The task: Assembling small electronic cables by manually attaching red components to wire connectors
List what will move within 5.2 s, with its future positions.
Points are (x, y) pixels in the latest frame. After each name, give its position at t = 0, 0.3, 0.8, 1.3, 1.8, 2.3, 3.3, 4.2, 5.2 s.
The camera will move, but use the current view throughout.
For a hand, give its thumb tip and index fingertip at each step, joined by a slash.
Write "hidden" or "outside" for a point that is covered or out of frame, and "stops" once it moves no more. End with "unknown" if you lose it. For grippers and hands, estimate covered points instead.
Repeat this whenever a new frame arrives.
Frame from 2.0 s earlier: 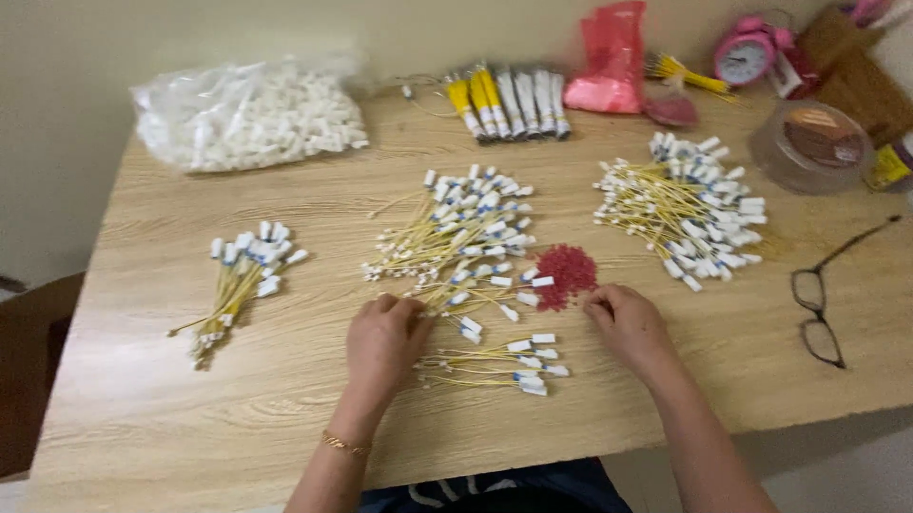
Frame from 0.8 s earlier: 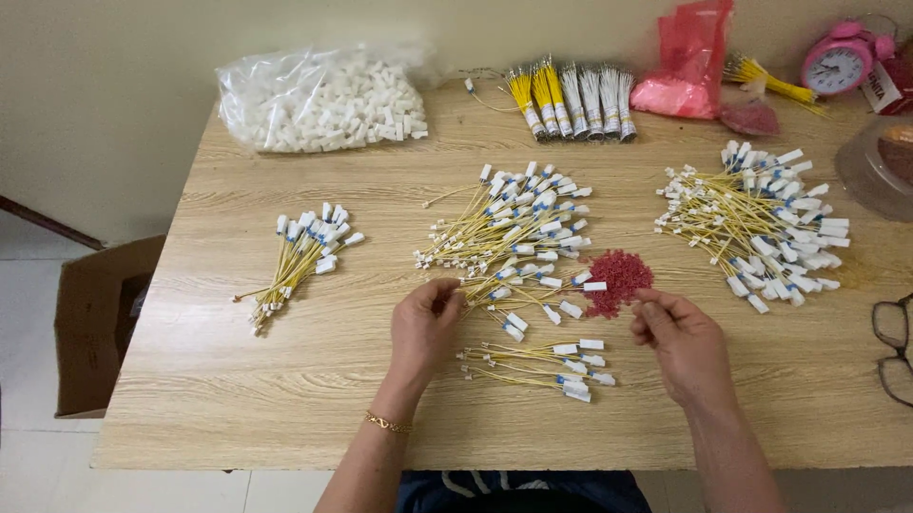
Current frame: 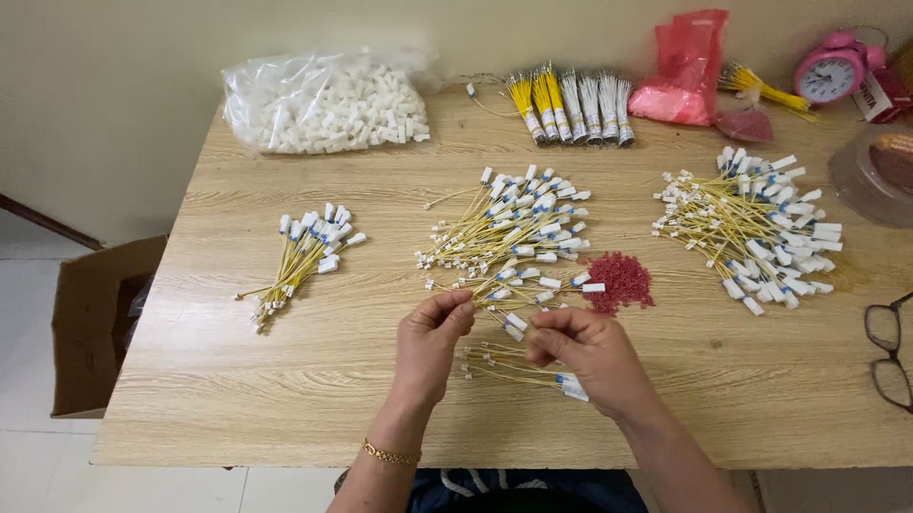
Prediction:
yellow cable with white connectors: (492, 308) (490, 312) (489, 328) (493, 331) (501, 340) (489, 339) hidden hidden hidden
left hand: (474, 304)/(470, 293) (480, 313)/(483, 302) (489, 334)/(482, 308) (493, 335)/(488, 311) (496, 349)/(492, 319) (480, 338)/(483, 315) (450, 308)/(446, 300) (423, 332)/(413, 335) (417, 308)/(417, 305)
right hand: (537, 336)/(533, 324) (508, 328)/(504, 316) (499, 334)/(487, 325) (499, 338)/(501, 333) (510, 348)/(501, 344) (497, 342)/(485, 332) (632, 332)/(619, 311) (630, 326)/(632, 325) (600, 336)/(596, 325)

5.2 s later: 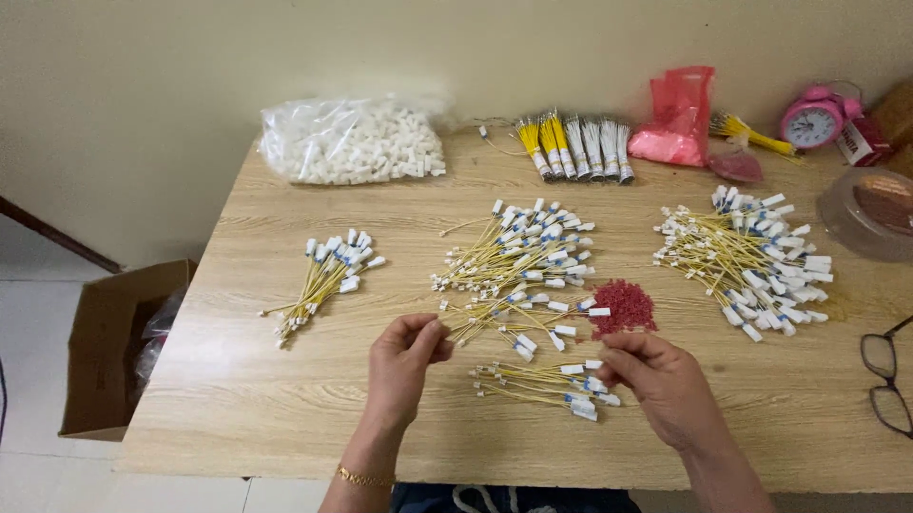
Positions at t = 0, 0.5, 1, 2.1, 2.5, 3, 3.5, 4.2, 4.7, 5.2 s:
yellow cable with white connectors: (481, 318) (479, 330) (485, 333) (503, 355) (512, 367) hidden hidden hidden hidden hidden
small bunch of yellow cables: (546, 386) (546, 386) (546, 386) (546, 386) (546, 386) (556, 387) (366, 260) hidden hidden hidden
left hand: (438, 325)/(437, 323) (446, 330)/(445, 338) (483, 344)/(475, 334) (503, 365)/(501, 345) (486, 364)/(484, 355) (523, 388)/(520, 388) (334, 293)/(351, 288) (448, 323)/(459, 298) (438, 326)/(445, 308) (448, 330)/(448, 321)
right hand: (609, 355)/(605, 345) (499, 361)/(489, 355) (495, 350)/(487, 339) (511, 367)/(500, 368) (535, 352)/(525, 342) (620, 382)/(612, 369) (630, 372)/(625, 362) (605, 352)/(602, 343) (612, 351)/(608, 344) (589, 347)/(593, 346)

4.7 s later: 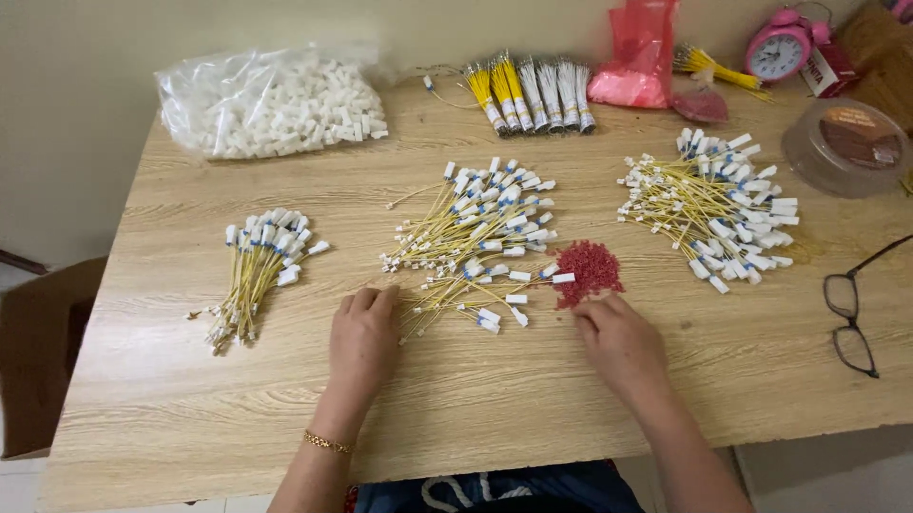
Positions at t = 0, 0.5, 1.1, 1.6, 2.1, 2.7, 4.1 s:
yellow cable with white connectors: hidden hidden hidden hidden (450, 299) (422, 310) (453, 331)
left hand: (392, 312)/(397, 292) (401, 317)/(400, 307) (425, 308)/(420, 300) (434, 313)/(421, 305) (403, 314)/(408, 306) (390, 308)/(403, 303) (453, 337)/(443, 317)
right hand: (579, 322)/(575, 314) (556, 319)/(560, 316) (553, 322)/(558, 319) (567, 322)/(572, 319) (569, 318)/(564, 315) (539, 337)/(537, 325) (458, 344)/(453, 335)

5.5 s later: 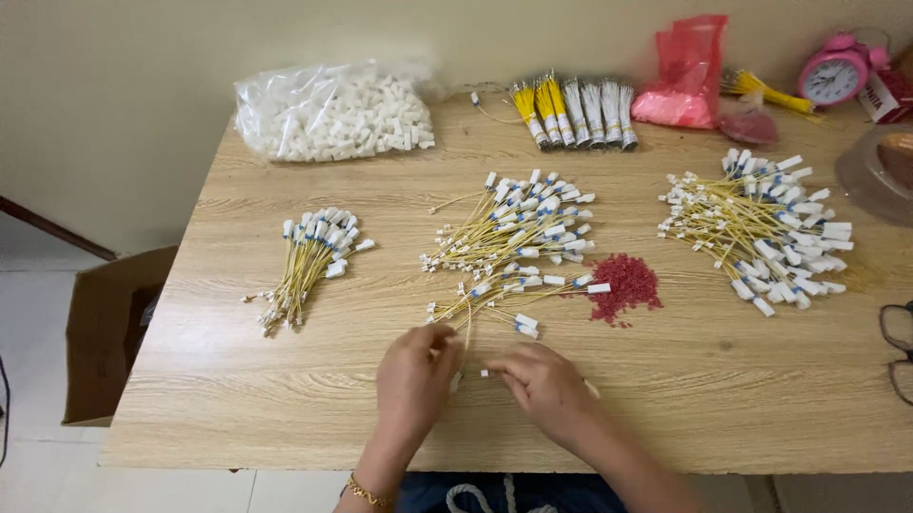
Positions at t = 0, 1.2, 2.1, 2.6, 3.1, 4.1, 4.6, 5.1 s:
yellow cable with white connectors: hidden (504, 319) (492, 327) (484, 318) (482, 321) (491, 342) (496, 348) (494, 350)
yellow cable with white connectors: (468, 335) (423, 318) stops
left hand: (457, 342)/(454, 335) (493, 317)/(495, 315) (492, 306)/(485, 302) (470, 300)/(469, 293) (468, 332)/(468, 320) (485, 348)/(479, 325) (489, 351)/(478, 321) (476, 354)/(480, 331)
right hand: (502, 376)/(485, 364) (604, 330)/(602, 319) (597, 323)/(595, 320) (557, 338)/(552, 335) (510, 340)/(506, 328) (490, 351)/(488, 346) (501, 349)/(494, 346) (495, 356)/(483, 351)

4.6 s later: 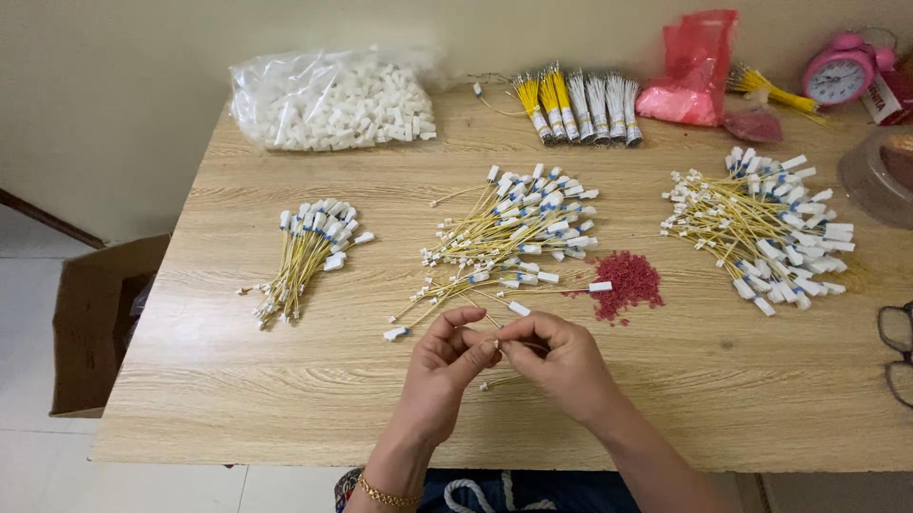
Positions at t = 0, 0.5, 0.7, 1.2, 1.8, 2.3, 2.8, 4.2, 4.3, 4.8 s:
yellow cable with white connectors: (499, 343) (495, 345) (543, 360) (528, 367) stops
yellow cable with white connectors: (552, 292) (552, 292) (552, 292) (552, 292) (552, 287) (505, 280) (491, 328) (499, 348) (499, 351) (523, 363)
left hand: (493, 346)/(482, 316) (479, 350)/(483, 326) (480, 306)/(484, 296) (506, 295)/(501, 290) (501, 290)/(498, 290) (487, 291)/(481, 288) (482, 329)/(482, 327) (495, 354)/(491, 331) (495, 355)/(496, 334) (462, 366)/(469, 359)
right hand: (505, 345)/(498, 341) (498, 351)/(486, 346) (502, 366)/(488, 359) (619, 323)/(618, 315) (595, 307)/(600, 309) (576, 312)/(576, 299) (510, 332)/(503, 320) (508, 353)/(499, 349) (505, 353)/(492, 351) (583, 276)/(586, 272)

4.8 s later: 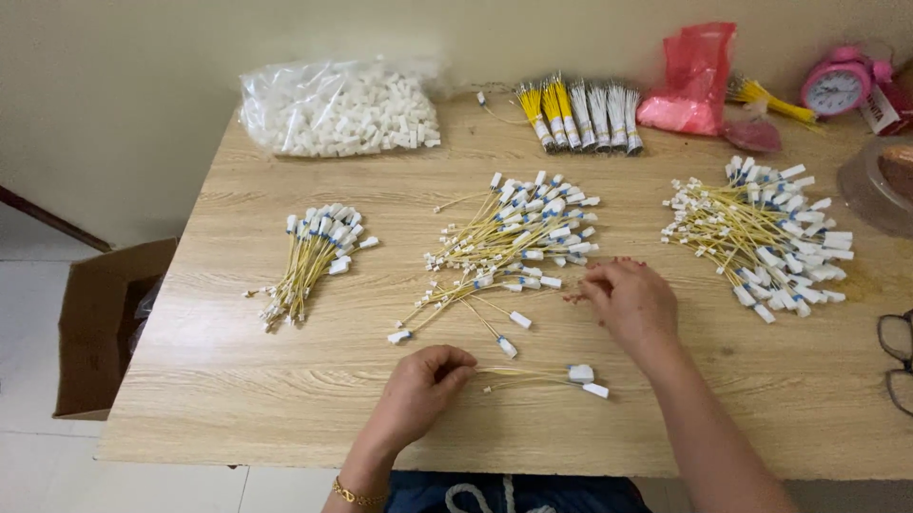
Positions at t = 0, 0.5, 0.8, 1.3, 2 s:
yellow cable with white connectors: (435, 313) (435, 313) (440, 307) (439, 307) (470, 279)
left hand: (466, 373)/(473, 366) (409, 312)/(403, 301) (409, 320)/(404, 320) (422, 285)/(421, 279) (455, 285)/(458, 273)

